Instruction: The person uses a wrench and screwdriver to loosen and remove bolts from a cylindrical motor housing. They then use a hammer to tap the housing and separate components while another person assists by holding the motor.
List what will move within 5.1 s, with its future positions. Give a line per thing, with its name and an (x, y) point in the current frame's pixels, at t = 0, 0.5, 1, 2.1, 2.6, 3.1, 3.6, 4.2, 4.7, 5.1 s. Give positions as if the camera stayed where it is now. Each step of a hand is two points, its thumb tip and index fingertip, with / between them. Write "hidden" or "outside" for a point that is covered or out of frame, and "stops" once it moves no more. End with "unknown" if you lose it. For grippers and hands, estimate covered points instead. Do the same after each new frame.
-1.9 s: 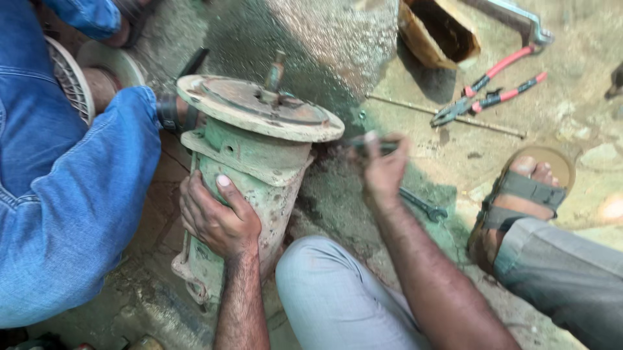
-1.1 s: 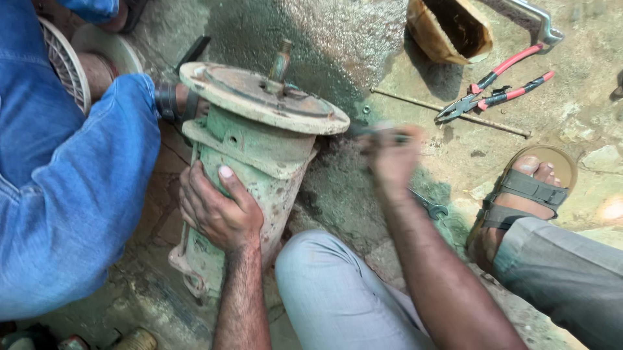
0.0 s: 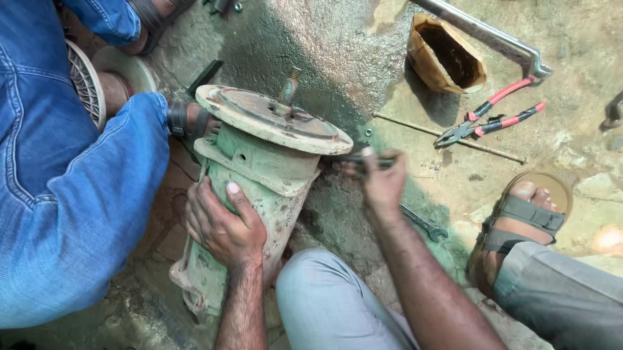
green cylindrical motor housing: (255, 190) (254, 189) (253, 190) (227, 203) (209, 223) (188, 239) (178, 242) (171, 241) (173, 244) (177, 251)
flat metal bar: (362, 160) (356, 160) (385, 154) (375, 181) (414, 195) (395, 187) stops
cut-open brown plastic oil container: (446, 55) (446, 55) (446, 55) (446, 55) (446, 55) (436, 41) (195, 28) (104, 81) (110, 21) outside
left hand: (231, 183)/(206, 177) (229, 185)/(204, 178) (229, 185)/(202, 178) (223, 181)/(179, 173) (206, 193)/(160, 189) (188, 193)/(149, 187) (173, 192)/(143, 185) (165, 190)/(137, 186) (167, 197)/(146, 189) (175, 204)/(144, 194)
right hand: (373, 151)/(386, 151) (371, 148)/(380, 150) (385, 144)/(400, 150) (372, 172)/(385, 155) (418, 165)/(429, 160) (439, 72)/(460, 58) (184, 68)/(117, 4) (71, 105)/(67, 114) (74, 47)/(42, 31) outside

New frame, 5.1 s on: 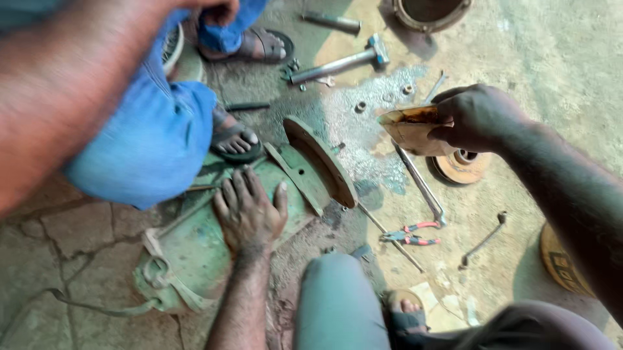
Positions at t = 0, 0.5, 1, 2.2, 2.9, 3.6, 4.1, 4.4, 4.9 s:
green cylindrical motor housing: (248, 216) (273, 198) (285, 177) (273, 193) (270, 198) (259, 190) (254, 193) (255, 201) (256, 201)
cut-open brown plastic oil container: (419, 130) (395, 136) (397, 122) stops
dark open-ended wrench: (350, 273) (350, 273) hidden (356, 248) (370, 99) (269, 88) (263, 87) (264, 89) (309, 145)
left hand: (281, 184)/(245, 166) (297, 174)/(261, 155) (306, 161)/(270, 144) (302, 165)/(265, 148) (301, 161)/(261, 146) (292, 152)/(253, 140) (290, 154)/(253, 143) (292, 157)/(253, 144) (292, 159)/(253, 147)
right hand: (432, 136)/(430, 123) (410, 146)/(410, 137) (368, 240)/(362, 237) (352, 269)/(358, 274) (393, 49)/(395, 79) (229, 44)/(252, 72) (224, 53)/(252, 85) (221, 22)/(233, 42) (312, 150)/(311, 155)

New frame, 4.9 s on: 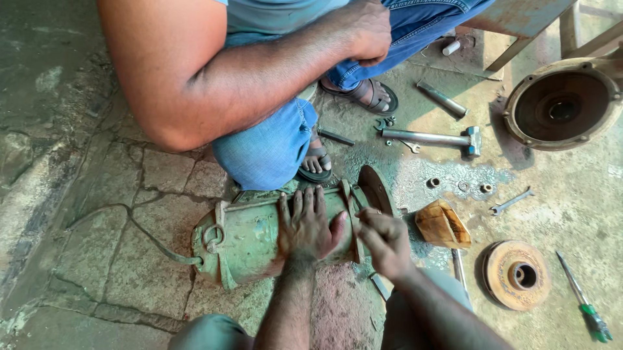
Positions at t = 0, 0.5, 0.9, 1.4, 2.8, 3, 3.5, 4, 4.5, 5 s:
green cylindrical motor housing: (297, 231) (302, 228) (300, 225) (299, 224) (303, 223) (301, 220) (301, 223) (298, 222) (304, 226) (307, 223)
dark open-ended wrench: (362, 209) (374, 147) (355, 149) (351, 150) (356, 141) (371, 201) (356, 132) (364, 183) (352, 165) (353, 176)
right hand: (363, 217)/(361, 220) (401, 76)/(403, 104) (348, 87)/(355, 95) (346, 110)/(350, 107) (345, 132)/(350, 150) (377, 189)/(372, 202) (345, 109)/(350, 135) (353, 192)/(350, 182) (360, 173)/(358, 172) (365, 179)/(342, 161)

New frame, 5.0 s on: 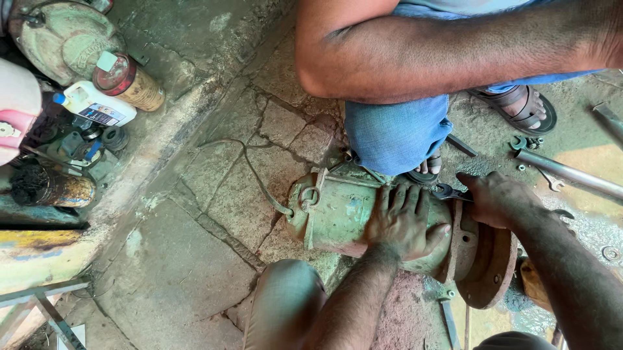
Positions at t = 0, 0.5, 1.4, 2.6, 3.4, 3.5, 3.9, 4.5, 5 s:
dark open-ended wrench: (465, 196) (466, 191) (463, 184) stops
right hand: (480, 205)/(457, 175) (472, 206)/(467, 185) (469, 204)/(461, 175) (471, 201)/(465, 167) (472, 202)/(467, 174) (469, 201)/(466, 174) (465, 198)/(467, 180) (469, 204)/(467, 181) (467, 203)/(467, 177)

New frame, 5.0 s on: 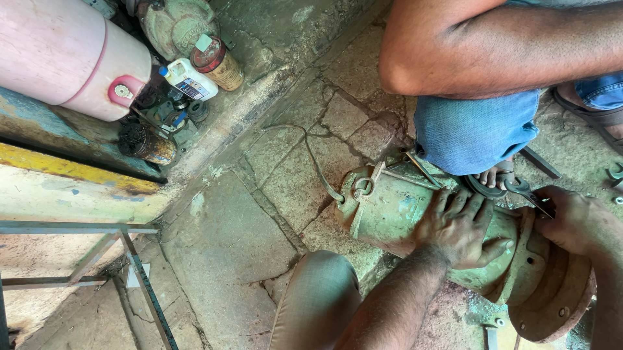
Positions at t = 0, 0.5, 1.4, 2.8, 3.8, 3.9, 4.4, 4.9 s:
green cylindrical motor housing: (456, 236) (456, 236) (455, 236) (455, 238) (455, 239) (455, 238) (452, 234) (442, 251)
dark open-ended wrench: (538, 202) (539, 203) (539, 201) (541, 200) (536, 205) (535, 204) (549, 206) (601, 245)
right hand: (537, 224)/(541, 196) (539, 227)/(540, 193) (545, 227)/(540, 191) (547, 227)/(545, 193) (547, 228)/(542, 202) (546, 228)/(543, 203) (555, 227)/(558, 201) (586, 255)/(607, 246)

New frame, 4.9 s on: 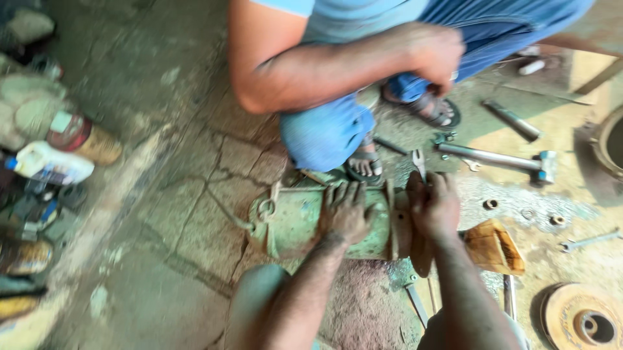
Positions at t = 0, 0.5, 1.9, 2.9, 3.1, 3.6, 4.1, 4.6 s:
green cylindrical motor housing: (341, 222) (344, 224) (334, 220) (331, 226) (331, 231) (337, 228) stops
dark open-ended wrench: (422, 175) (420, 178) (420, 172) (422, 177) (426, 179) (436, 206) (443, 224) (448, 227)
long thin through-bolt: (321, 190) (325, 191) (243, 196) (229, 207) (297, 235) (333, 227) (343, 228) (345, 228)
left hand: (378, 204)/(360, 180) (345, 189)/(351, 188) (219, 204)/(226, 199) (201, 222)/(215, 219) (286, 242)/(289, 239) (335, 232)/(327, 226) (345, 230)/(337, 227) (349, 232)/(340, 229)
right hand: (419, 185)/(425, 174) (417, 191)/(425, 176) (417, 190)/(423, 171) (418, 186)/(418, 180) (421, 188)/(420, 179) (422, 212)/(417, 204) (422, 217)/(418, 212) (426, 221)/(421, 211)

